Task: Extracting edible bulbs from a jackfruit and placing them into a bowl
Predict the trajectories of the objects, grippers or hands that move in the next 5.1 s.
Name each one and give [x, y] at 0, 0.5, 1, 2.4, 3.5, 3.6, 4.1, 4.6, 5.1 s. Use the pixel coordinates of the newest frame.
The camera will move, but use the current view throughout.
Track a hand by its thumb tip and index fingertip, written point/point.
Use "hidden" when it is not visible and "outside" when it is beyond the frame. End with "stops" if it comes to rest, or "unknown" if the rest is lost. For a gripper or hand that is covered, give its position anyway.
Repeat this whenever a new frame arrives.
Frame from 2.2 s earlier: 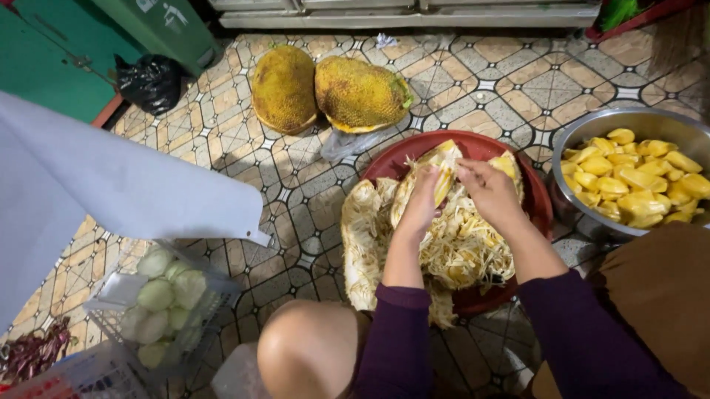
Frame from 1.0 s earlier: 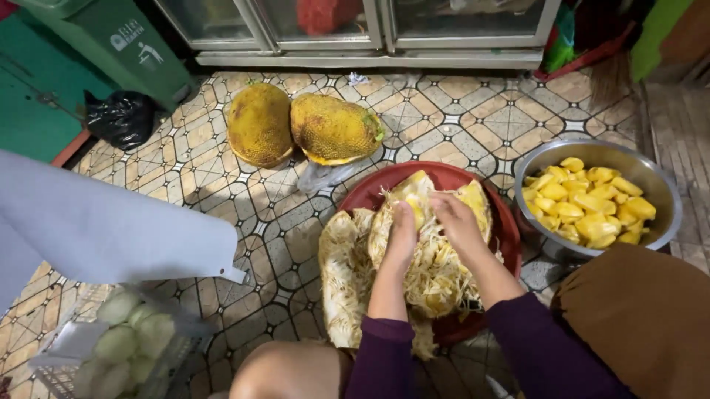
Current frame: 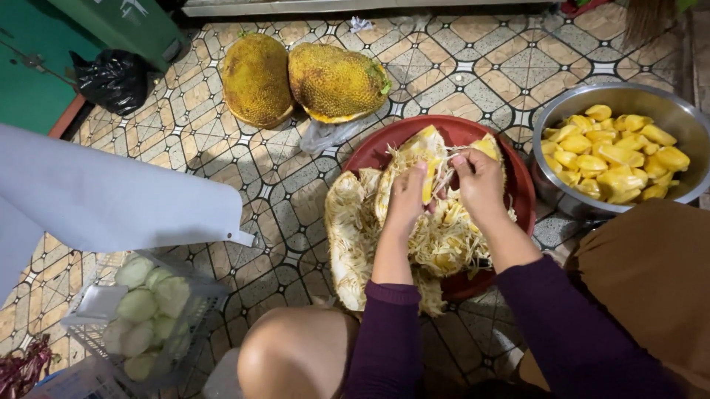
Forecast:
yellow jackfruit bulb: [428, 181] [427, 176] [383, 180] hidden hidden hidden hidden hidden hidden
large split jackfruit section with fibers and bulbs: [444, 217] [444, 217] [444, 217] [444, 217] [439, 202] [442, 201] [441, 204] [441, 196] [445, 190]
left hand: [421, 168]/[431, 174] [434, 171]/[430, 173] [364, 164]/[383, 174] [401, 215]/[399, 192] [464, 215]/[444, 186] [465, 215]/[444, 188] [469, 218]/[446, 190] [469, 218]/[450, 188] [461, 207]/[446, 188]
right hand: [458, 157]/[449, 163] [445, 171]/[441, 174] [446, 176]/[445, 161] [639, 166]/[649, 162] [450, 182]/[450, 186] [449, 183]/[453, 189] [453, 192]/[453, 193] [462, 180]/[467, 177] [468, 157]/[473, 159]

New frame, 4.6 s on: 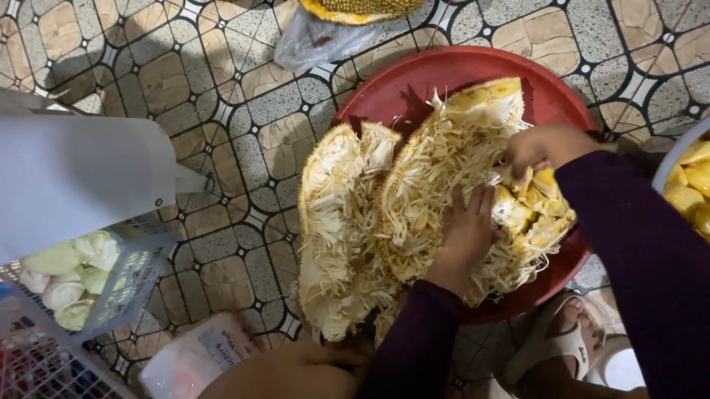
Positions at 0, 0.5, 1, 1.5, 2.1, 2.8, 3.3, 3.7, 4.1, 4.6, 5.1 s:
yellow jackfruit bulb: hidden hidden [544, 119] [538, 113] [493, 133] [476, 134] [439, 147] [435, 172] [479, 170] [446, 165] [443, 170]
large split jackfruit section with fibers and bulbs: [472, 191] [481, 194] [493, 260] stops
left hand: [500, 237]/[489, 188] [496, 223]/[484, 187] [554, 220]/[553, 227] [547, 261]/[563, 240] [532, 296]/[531, 270] [507, 345]/[578, 307] [447, 235]/[463, 259] [450, 223]/[450, 263] [534, 249]/[500, 222] [495, 236]/[484, 215] [497, 254]/[486, 239]
right hand: [510, 177]/[517, 169] [538, 157]/[544, 159] [608, 196]/[584, 181] [634, 355]/[679, 277] [601, 311]/[616, 290] [521, 330]/[522, 311] [585, 239]/[586, 237] [471, 271]/[483, 231] [497, 236]/[497, 220] [501, 246]/[493, 228] [516, 237]/[516, 232]

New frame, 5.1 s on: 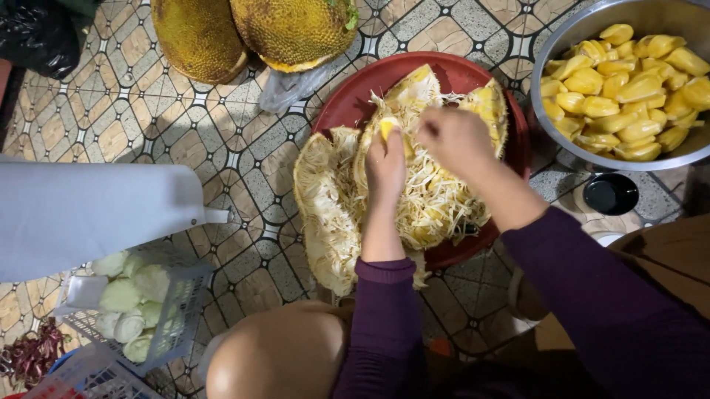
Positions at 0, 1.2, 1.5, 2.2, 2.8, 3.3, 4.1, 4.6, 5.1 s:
yellow jackfruit bulb: [393, 133] [623, 33] [623, 33] hidden hidden hidden hidden hidden hidden
large split jackfruit section with fibers and bulbs: [427, 166] [428, 158] [430, 155] [437, 155] [438, 152] [436, 151] [434, 148] [438, 149] [432, 149]
left hand: [402, 132]/[404, 137] [426, 164]/[409, 158] [409, 167]/[404, 161] [412, 163]/[411, 160] [402, 159]/[405, 159] [405, 158]/[405, 160] [403, 157]/[400, 151] [401, 154]/[402, 151] [418, 168]/[400, 149]
right hand: [421, 128]/[423, 128] [490, 128]/[489, 115] [442, 156]/[434, 153] [434, 162]/[437, 161] [435, 166]/[439, 161] [441, 168]/[440, 160] [451, 165]/[455, 153] [452, 174]/[461, 162] [508, 140]/[498, 138]

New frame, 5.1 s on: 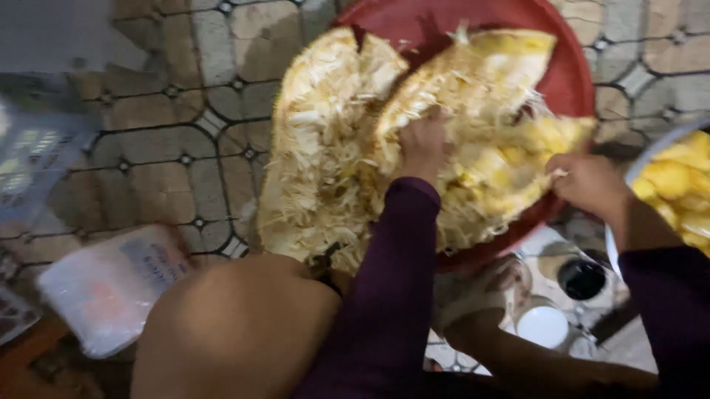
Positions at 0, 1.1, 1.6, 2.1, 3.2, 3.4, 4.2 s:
left hand: [440, 150]/[434, 113] [492, 107]/[484, 112] [519, 71]/[533, 94] [477, 138]/[458, 133] [453, 173]/[448, 165] [452, 169]/[450, 157] [452, 160]/[450, 148]
right hand: [553, 184]/[543, 174] [490, 163]/[494, 128] [546, 83]/[538, 70] [478, 161]/[479, 156] [477, 165]/[487, 159] [482, 170]/[488, 164] [492, 178]/[500, 180]

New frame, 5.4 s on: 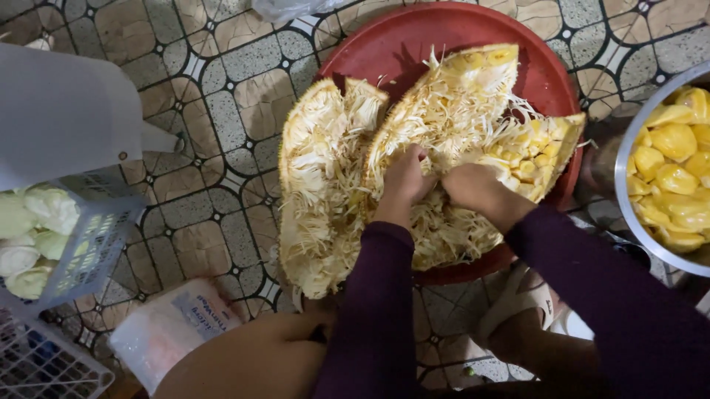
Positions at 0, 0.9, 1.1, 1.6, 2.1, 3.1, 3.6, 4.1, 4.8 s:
left hand: [439, 178]/[425, 159] [404, 167]/[395, 165] [422, 155]/[415, 151] [420, 158]/[395, 150] [413, 157]/[388, 140] [407, 190]/[397, 154] [397, 173]/[397, 149] [394, 172]/[399, 145] [404, 166]/[400, 139]
right hand: [453, 195]/[454, 189] [436, 160]/[436, 153] [433, 162]/[443, 162] [431, 167]/[442, 170] [493, 157]/[489, 147] [440, 183]/[441, 166] [406, 199]/[403, 196] [400, 189]/[406, 194] [423, 208]/[419, 195]

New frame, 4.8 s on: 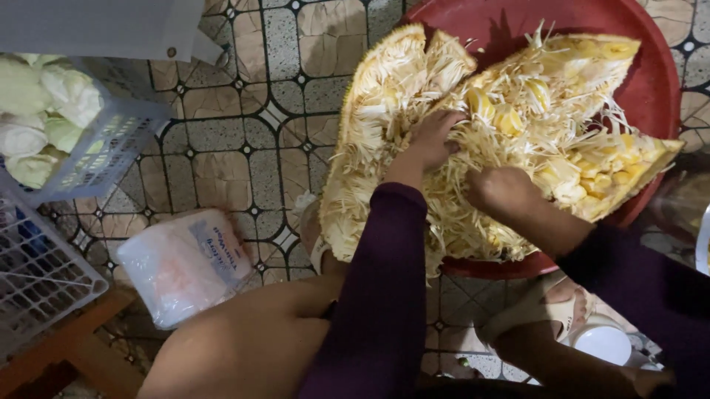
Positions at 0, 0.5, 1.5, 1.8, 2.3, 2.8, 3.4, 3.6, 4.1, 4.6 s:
left hand: [461, 149]/[466, 119] [456, 146]/[462, 120] [459, 145]/[466, 121] [459, 146]/[465, 123] [458, 148]/[462, 122] [457, 145]/[461, 119] [436, 144]/[463, 112] [451, 140]/[463, 111] [456, 141]/[463, 114] [457, 140]/[464, 112]
right hand: [469, 198]/[468, 183] [494, 192]/[506, 207] [506, 179]/[494, 165] [503, 177]/[491, 158] [486, 182]/[491, 160] [489, 183]/[494, 166] [527, 194]/[547, 201] [555, 160]/[573, 132] [485, 190]/[483, 177] [494, 204]/[487, 186]

